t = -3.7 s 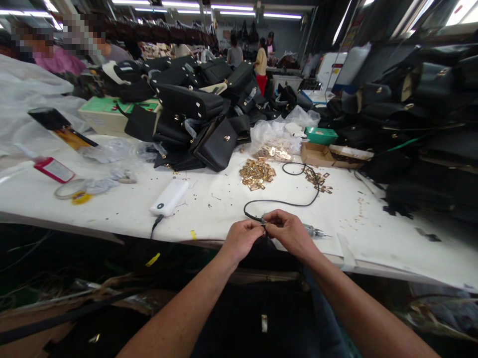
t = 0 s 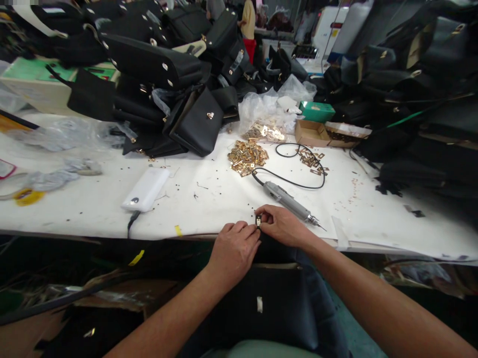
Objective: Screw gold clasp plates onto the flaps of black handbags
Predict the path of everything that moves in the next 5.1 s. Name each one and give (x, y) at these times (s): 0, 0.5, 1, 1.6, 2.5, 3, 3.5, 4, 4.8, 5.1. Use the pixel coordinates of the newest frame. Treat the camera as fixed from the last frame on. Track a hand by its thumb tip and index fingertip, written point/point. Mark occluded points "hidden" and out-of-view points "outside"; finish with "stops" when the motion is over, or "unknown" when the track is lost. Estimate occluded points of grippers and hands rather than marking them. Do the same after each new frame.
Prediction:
black handbag: (260, 292) (258, 298) (260, 295) (261, 292) (274, 246) (271, 254) (259, 291) (257, 297) (258, 294) (257, 290)
gold clasp plate: hidden hidden hidden hidden hidden hidden (296, 170) (259, 225) (257, 220) (258, 221)
right hand: (263, 225)/(255, 217) (265, 225)/(257, 219) (264, 225)/(257, 218) (264, 225)/(256, 217) (320, 170)/(313, 167) (314, 172)/(311, 172) (297, 172)/(294, 174) (260, 216)/(258, 218) (260, 217)/(258, 219) (263, 216)/(261, 219)

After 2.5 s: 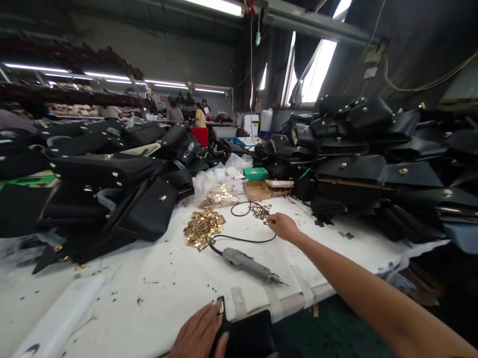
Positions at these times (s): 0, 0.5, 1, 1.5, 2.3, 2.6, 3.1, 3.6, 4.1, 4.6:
black handbag: (245, 340) (241, 356) outside outside outside outside outside outside outside outside
gray electric screwdriver: (251, 266) (251, 266) (251, 266) (251, 266) (251, 266) (251, 266) (251, 266) (247, 263) (272, 231) (318, 223)
gold clasp plate: hidden hidden (250, 232) (223, 314) (222, 308) (223, 308) (223, 308) (225, 301) stops
left hand: (223, 333)/(225, 317) (220, 335)/(226, 316) (221, 334)/(227, 325) (223, 331)/(226, 326) (223, 330)/(227, 319) (223, 330)/(228, 318) (223, 330)/(229, 313) (223, 329)/(229, 307) stops
right hand: (271, 225)/(265, 223) (269, 226)/(268, 227) (250, 235)/(250, 236) (223, 301)/(223, 304) (224, 302)/(224, 305) (228, 298)/(226, 305) (228, 299)/(228, 304) (235, 273)/(234, 263) (273, 232)/(267, 234) (306, 217)/(309, 223)

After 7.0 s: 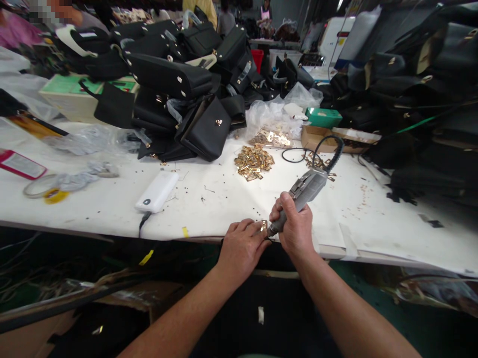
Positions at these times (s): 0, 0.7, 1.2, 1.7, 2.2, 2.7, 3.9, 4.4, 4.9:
black handbag: (261, 301) (261, 300) (261, 301) (260, 300) (261, 300) (261, 300) (259, 297) (261, 293) (277, 274)
gray electric screwdriver: (297, 202) (303, 198) (302, 199) (301, 200) (300, 201) (300, 202) (273, 187) (261, 189) (313, 179)
right hand: (283, 194)/(281, 206) (289, 191)/(287, 203) (288, 192)/(286, 203) (286, 192)/(286, 203) (285, 193)/(284, 205) (284, 194)/(284, 206) (252, 191)/(260, 204) (242, 201)/(254, 206) (296, 177)/(295, 189)

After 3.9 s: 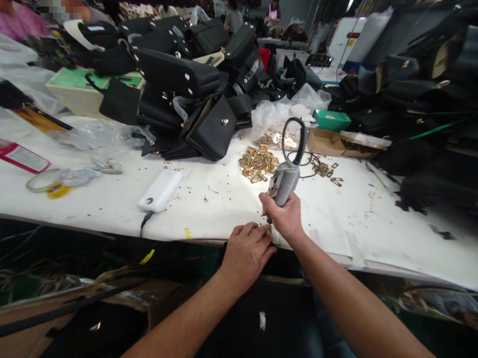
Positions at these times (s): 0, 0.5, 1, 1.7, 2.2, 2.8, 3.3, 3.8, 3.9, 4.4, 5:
black handbag: (263, 305) (265, 300) (282, 281) (288, 279) (286, 279) (269, 288) (263, 309) stops
gray electric screwdriver: (281, 191) (268, 193) (327, 185) (401, 187) (396, 185) (393, 189) (311, 203) (308, 204) (308, 205) (307, 205) (309, 201)
left hand: (274, 249)/(273, 238) (272, 248)/(273, 238) (272, 243)/(274, 232) (273, 244)/(275, 233) (271, 243)/(274, 233) (273, 244)/(275, 234) (276, 248)/(277, 238) (273, 246)/(276, 237) (273, 246)/(276, 236) (273, 245)/(277, 236) (273, 247)/(271, 224)
right hand: (259, 194)/(267, 208) (248, 204)/(260, 210) (308, 183)/(304, 194) (387, 174)/(382, 185) (380, 174)/(377, 184) (378, 175)/(369, 188) (297, 193)/(293, 207) (293, 195)/(290, 209) stops

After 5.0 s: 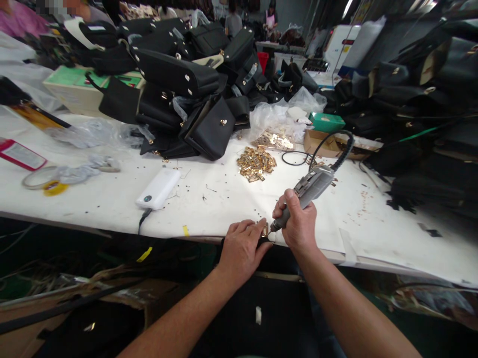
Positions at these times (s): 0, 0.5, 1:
gray electric screwdriver: (303, 198) (291, 199) (273, 201)
right hand: (287, 192)/(283, 207) (268, 200)/(270, 213) (253, 206)/(260, 216)

